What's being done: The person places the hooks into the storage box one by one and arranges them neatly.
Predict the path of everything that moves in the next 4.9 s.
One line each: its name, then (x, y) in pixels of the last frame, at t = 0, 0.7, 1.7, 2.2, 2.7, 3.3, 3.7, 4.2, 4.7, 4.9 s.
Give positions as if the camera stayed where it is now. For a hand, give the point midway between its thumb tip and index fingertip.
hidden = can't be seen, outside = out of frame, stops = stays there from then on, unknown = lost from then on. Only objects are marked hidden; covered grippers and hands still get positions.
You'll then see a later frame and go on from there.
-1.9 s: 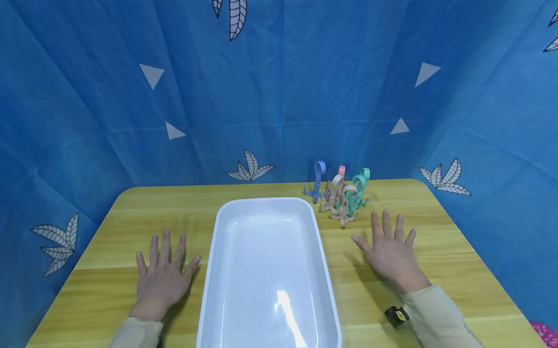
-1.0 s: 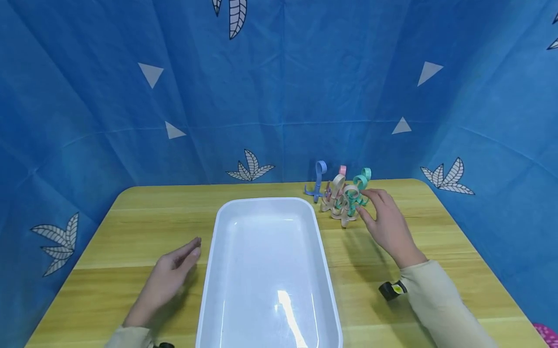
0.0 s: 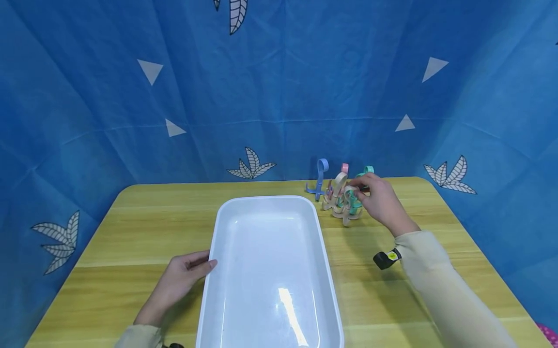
beige plastic hook: (347, 205) (351, 212) (318, 205) (285, 210) (260, 216) (250, 220) stops
right hand: (354, 188) (359, 191) (321, 184) (286, 189) (258, 196) (247, 203) (250, 202) (263, 199) (287, 194) (301, 191)

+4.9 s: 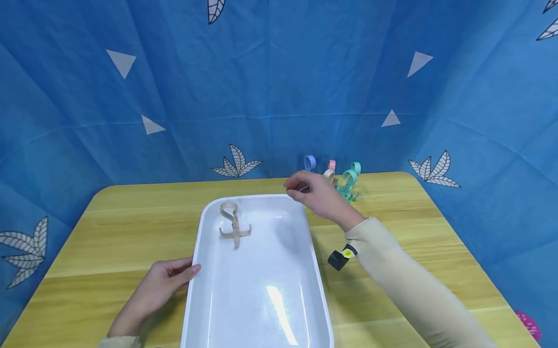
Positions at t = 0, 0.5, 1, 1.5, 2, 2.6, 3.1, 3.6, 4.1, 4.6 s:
right hand: (288, 190) (319, 182) (353, 171) (357, 174) (355, 175) (353, 174) (355, 173) (358, 171) stops

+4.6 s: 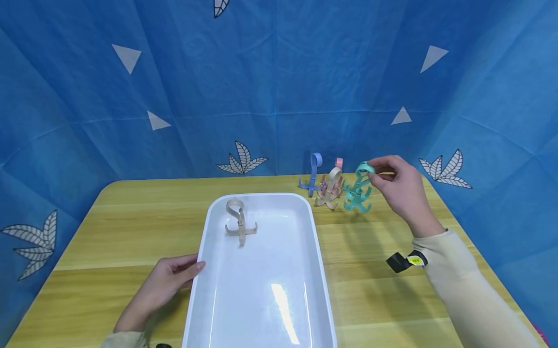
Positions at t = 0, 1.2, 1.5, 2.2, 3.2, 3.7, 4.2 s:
green plastic hook: (358, 191) (321, 200) (310, 207) (290, 218) stops
right hand: (369, 170) (330, 178) (314, 186) (291, 198) (295, 199) (309, 194) (323, 190)

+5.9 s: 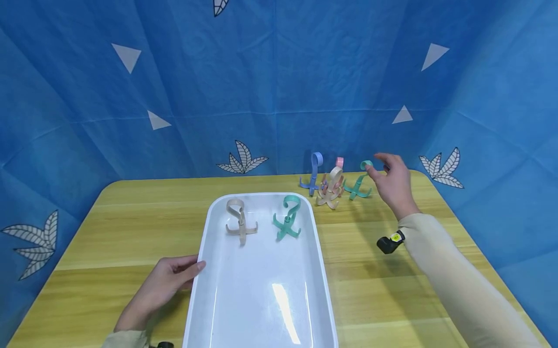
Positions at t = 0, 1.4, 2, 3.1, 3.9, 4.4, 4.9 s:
green plastic hook: (359, 182) (361, 181) (365, 188) (354, 207) (322, 227) (299, 234) (274, 247)
right hand: (370, 161) (372, 163) (376, 165) (362, 183) (325, 205) (299, 213) (273, 227)

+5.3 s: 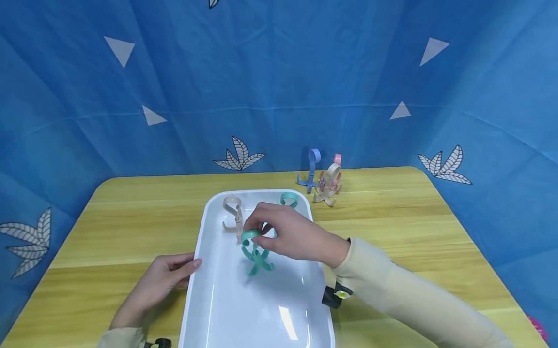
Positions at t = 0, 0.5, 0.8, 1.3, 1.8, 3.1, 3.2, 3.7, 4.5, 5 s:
green plastic hook: (257, 255) (241, 257) stops
right hand: (251, 236) (236, 238) (234, 241) (237, 236) (277, 202) (334, 168) stops

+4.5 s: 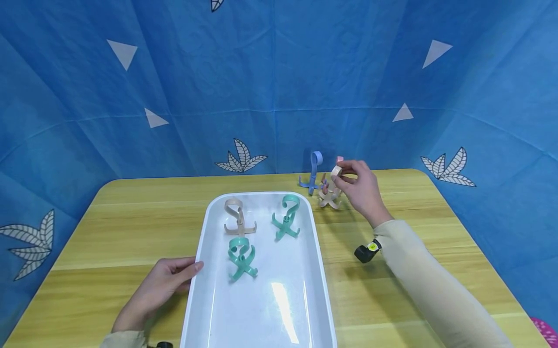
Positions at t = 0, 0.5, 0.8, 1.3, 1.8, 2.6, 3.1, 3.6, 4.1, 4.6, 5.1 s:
beige plastic hook: (331, 189) (334, 191) (337, 190) (342, 193) (334, 203) (312, 218) (300, 235) (292, 249) (290, 255) stops
right hand: (336, 171) (340, 172) (343, 172) (345, 172) (339, 180) (317, 200) (301, 218) (290, 233) (287, 239) (289, 239) (295, 229)

